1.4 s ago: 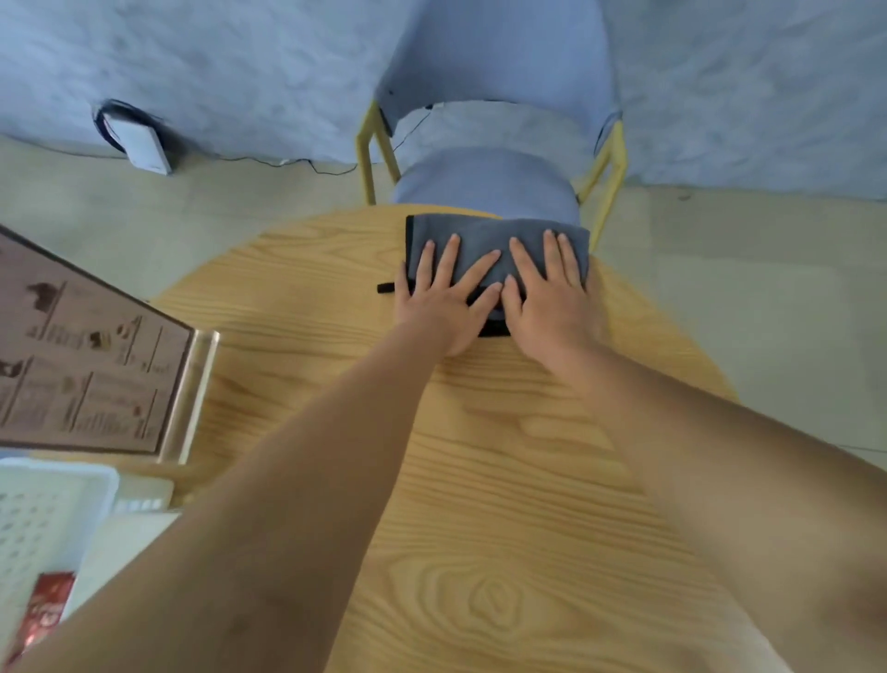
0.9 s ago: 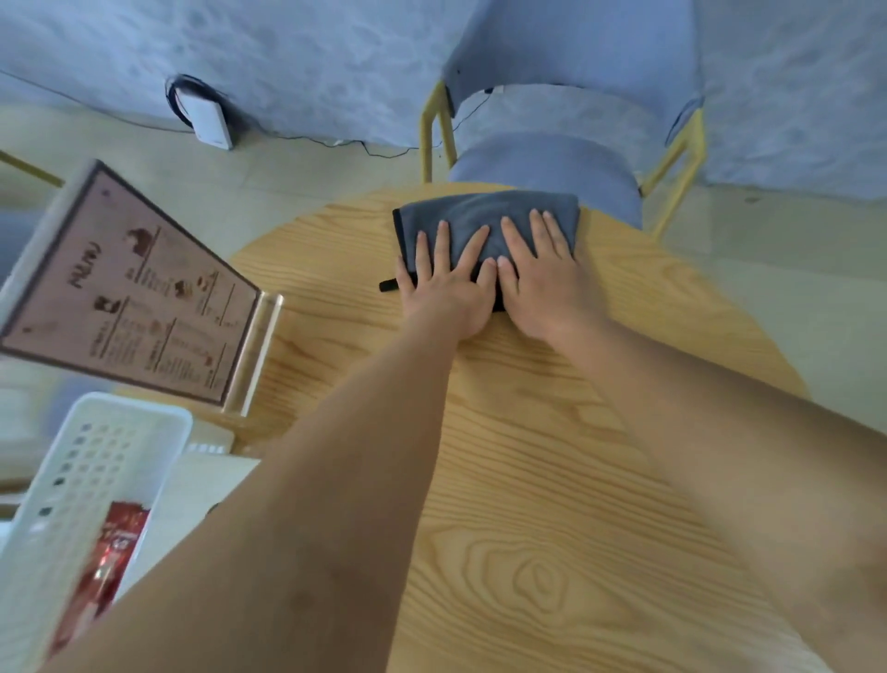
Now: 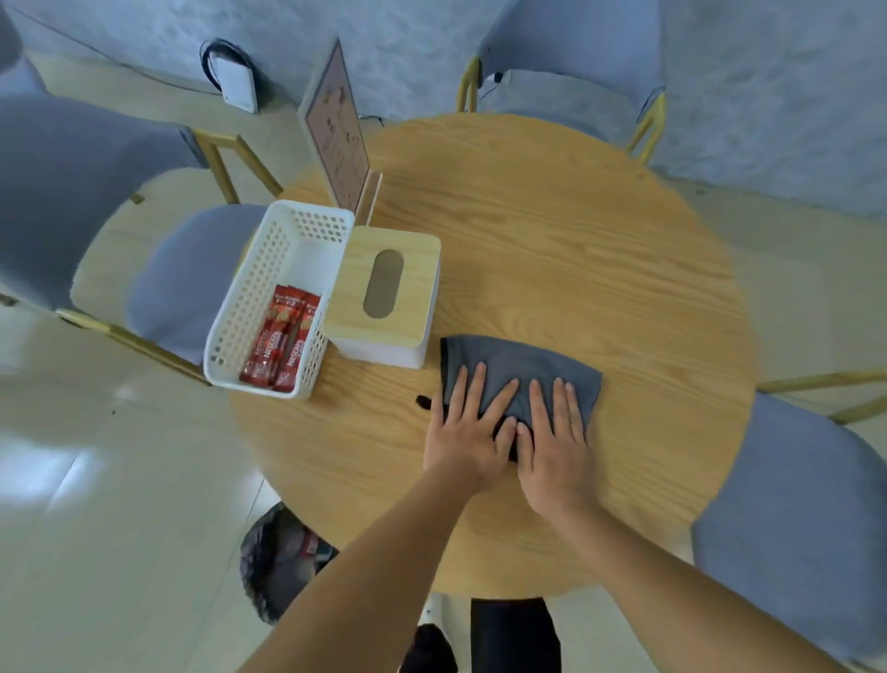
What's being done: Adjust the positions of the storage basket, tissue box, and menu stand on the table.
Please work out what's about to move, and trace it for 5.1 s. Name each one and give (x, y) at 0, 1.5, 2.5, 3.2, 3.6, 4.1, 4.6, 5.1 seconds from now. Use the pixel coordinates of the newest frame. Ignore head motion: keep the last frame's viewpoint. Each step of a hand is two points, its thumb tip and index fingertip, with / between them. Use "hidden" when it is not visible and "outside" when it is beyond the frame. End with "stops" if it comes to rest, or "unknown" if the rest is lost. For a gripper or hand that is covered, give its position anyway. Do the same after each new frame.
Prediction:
gray and purple cleaning cloth: (518, 389) (468, 523) (481, 522) (486, 529) stops
white storage basket with red sachets: (281, 298) (281, 298) (281, 298) (295, 305) (370, 343) (584, 311) (645, 371) (635, 364)
white tissue box with wooden lid: (384, 294) (384, 294) (384, 294) (387, 295) (474, 333) (679, 369) (753, 414) (750, 408)
left hand: (512, 417)/(510, 374) (400, 492)/(408, 492) (400, 456)/(396, 470) (227, 346)/(250, 318) (334, 397)/(349, 356) (564, 353)/(566, 318) (601, 409)/(615, 389) (568, 347)/(527, 345)
right hand: (526, 421)/(541, 389) (522, 512)/(535, 520) (519, 495)/(508, 476) (392, 300)/(425, 283) (503, 348)/(514, 315) (701, 395)/(729, 371) (756, 439)/(788, 418) (759, 384)/(807, 400)

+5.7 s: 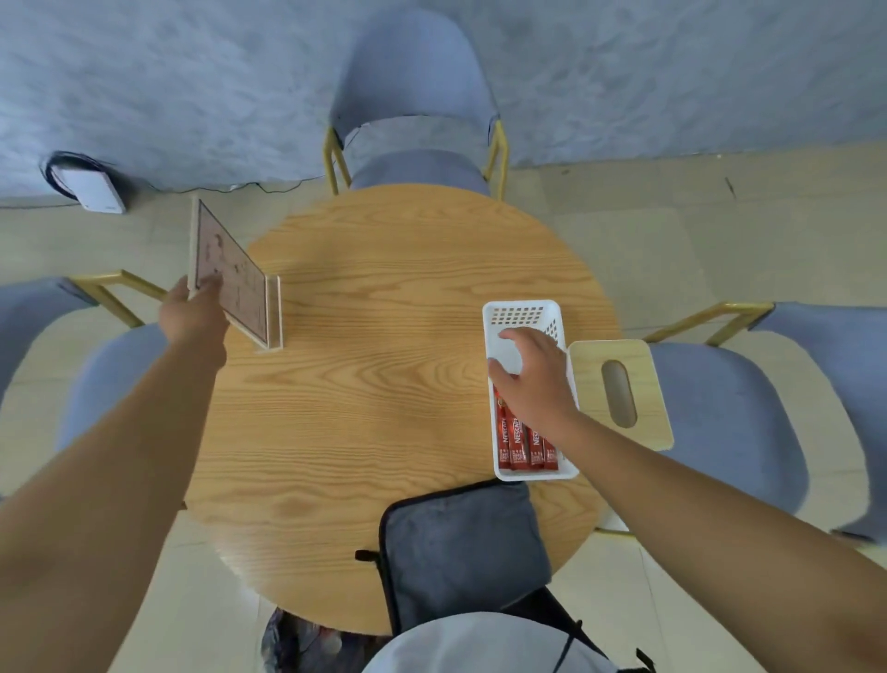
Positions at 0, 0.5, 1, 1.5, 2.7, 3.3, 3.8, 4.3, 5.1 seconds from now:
gray and purple cleaning cloth: (464, 555) (464, 555) (464, 555) (472, 551) (416, 602) (349, 365) (371, 399) (352, 269) (243, 277)
acrylic menu stand: (233, 278) (402, 275) (458, 261) (589, 261) (593, 280) stops
left hand: (215, 277)/(202, 280) (365, 279)/(366, 275) (423, 294)/(406, 274) (440, 526)/(427, 486) (404, 612)/(416, 567) (338, 439)/(341, 403) (379, 443)/(364, 402) (354, 294)/(344, 264) (246, 303)/(233, 278)
right hand: (494, 359)/(501, 335) (462, 288)/(472, 200) (500, 235)/(500, 246) (628, 258)/(633, 254) (449, 601)/(441, 559) (416, 412)/(383, 372) (386, 435)/(391, 384) (367, 294)/(372, 258) (262, 300)/(253, 268)

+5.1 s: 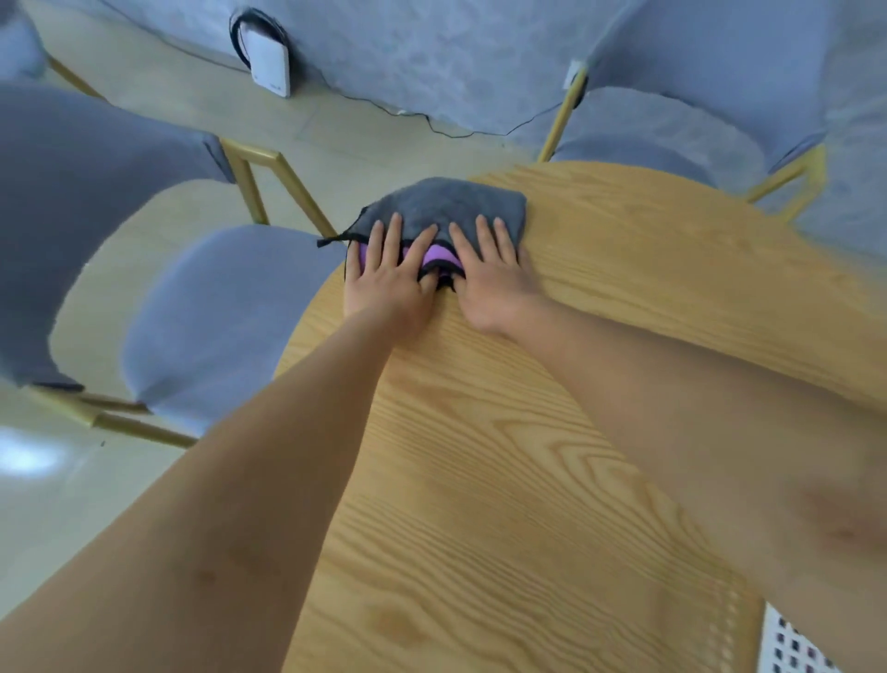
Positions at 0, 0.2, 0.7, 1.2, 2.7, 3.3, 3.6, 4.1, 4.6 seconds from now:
gray and purple cleaning cloth: (437, 226) (395, 271) (363, 482) outside (478, 228) (497, 511) (506, 662) outside outside
left hand: (429, 266)/(425, 223) (381, 326)/(373, 277) (370, 644)/(346, 562) outside (483, 269)/(482, 224) outside/(530, 583) outside outside outside
right hand: (452, 271)/(457, 221) (403, 327)/(404, 272) (401, 639)/(384, 559) outside (499, 269)/(506, 226) (564, 662)/(559, 571) outside outside outside

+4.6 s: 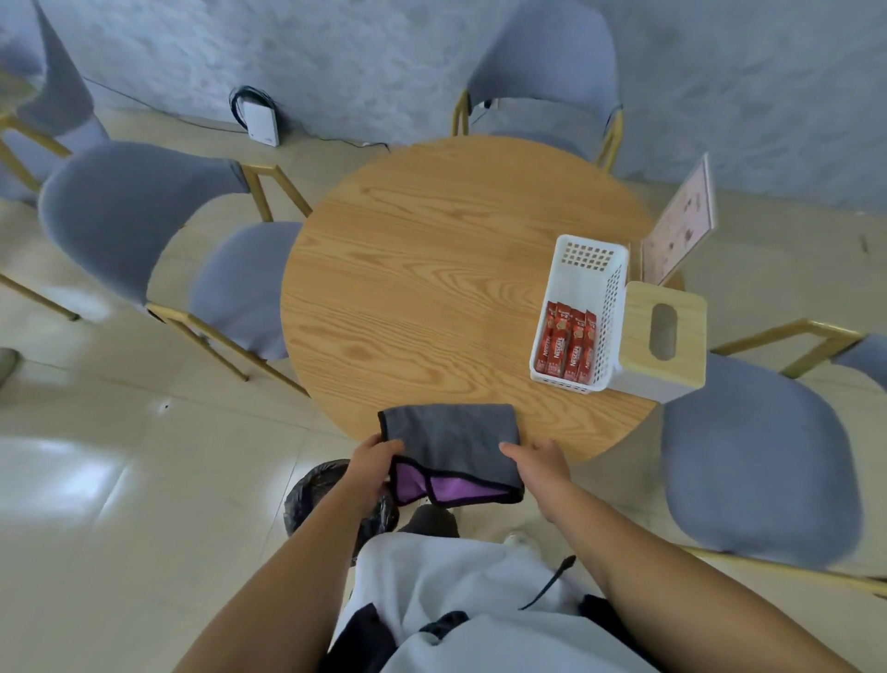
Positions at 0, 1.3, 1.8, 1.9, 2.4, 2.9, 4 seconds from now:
gray and purple cleaning cloth: (452, 451) (505, 452) (501, 458) stops
white storage basket with red sachets: (579, 312) (579, 312) (580, 310) (569, 307) (422, 259) (330, 247) (328, 244)
white tissue box with wooden lid: (660, 340) (660, 340) (660, 340) (660, 340) (660, 340) (660, 340) (614, 346)
left hand: (401, 455)/(402, 445) (440, 400)/(439, 384) (543, 351)/(527, 327) (528, 347)/(533, 338) (381, 313)/(392, 299) (292, 301)/(299, 288) (473, 375)/(478, 355)
right hand: (500, 445)/(520, 452) (578, 417)/(584, 426) (582, 379)/(581, 379) (569, 383)/(560, 376) (432, 316)/(445, 326) (449, 356)/(460, 341) (585, 383)/(616, 369)

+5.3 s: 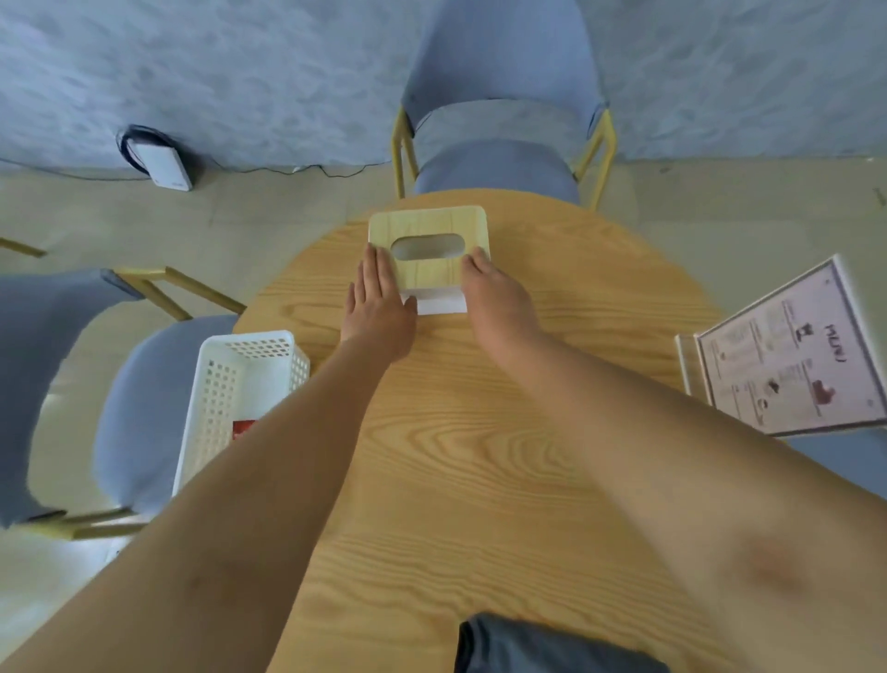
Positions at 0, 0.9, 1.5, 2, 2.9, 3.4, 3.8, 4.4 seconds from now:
white tissue box with wooden lid: (428, 257) (408, 222) stops
acrylic menu stand: (786, 358) (786, 358) (689, 367) (605, 404) (548, 183) (546, 174) (539, 178) (539, 178)
left hand: (410, 296)/(374, 252) (485, 442)/(472, 381) (514, 486)/(506, 431) (502, 471)/(494, 422) (488, 471)/(469, 422) (488, 468)/(468, 420) (485, 460)/(466, 411) (470, 598)/(466, 546)
right hand: (490, 302)/(472, 251) (659, 448)/(746, 483) (674, 425)/(675, 420) (549, 483)/(580, 440) (487, 280)/(508, 243) (491, 275)/(506, 240) (502, 356)/(517, 315) outside/(662, 650)

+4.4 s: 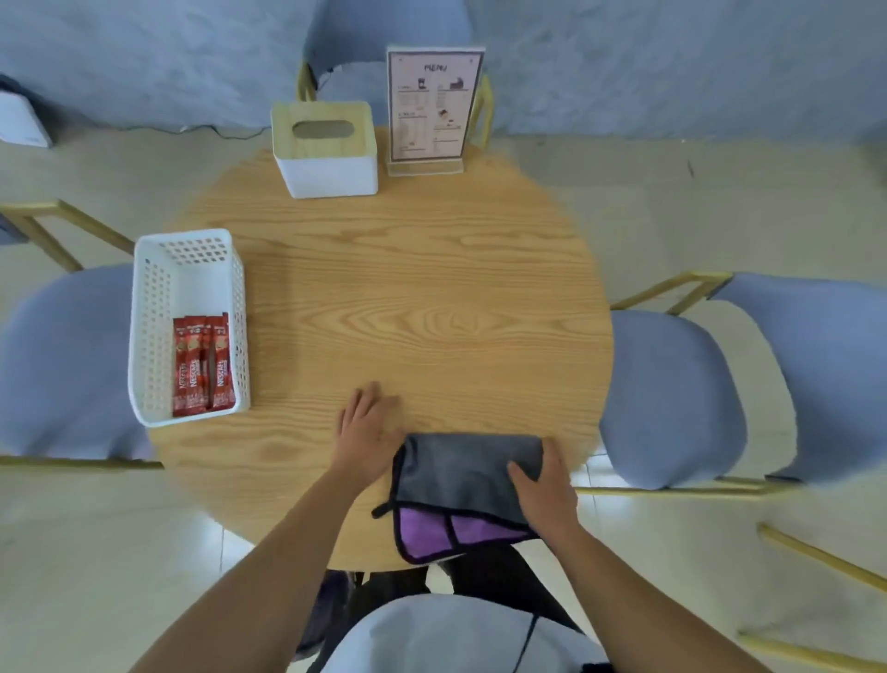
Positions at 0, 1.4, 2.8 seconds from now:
gray and purple cleaning cloth: (464, 493) (469, 496) (499, 472)
left hand: (404, 430)/(397, 400) (424, 532)/(420, 547) (439, 539)/(431, 513)
right hand: (509, 466)/(541, 443) (532, 521)/(543, 517) (582, 500)/(582, 493)

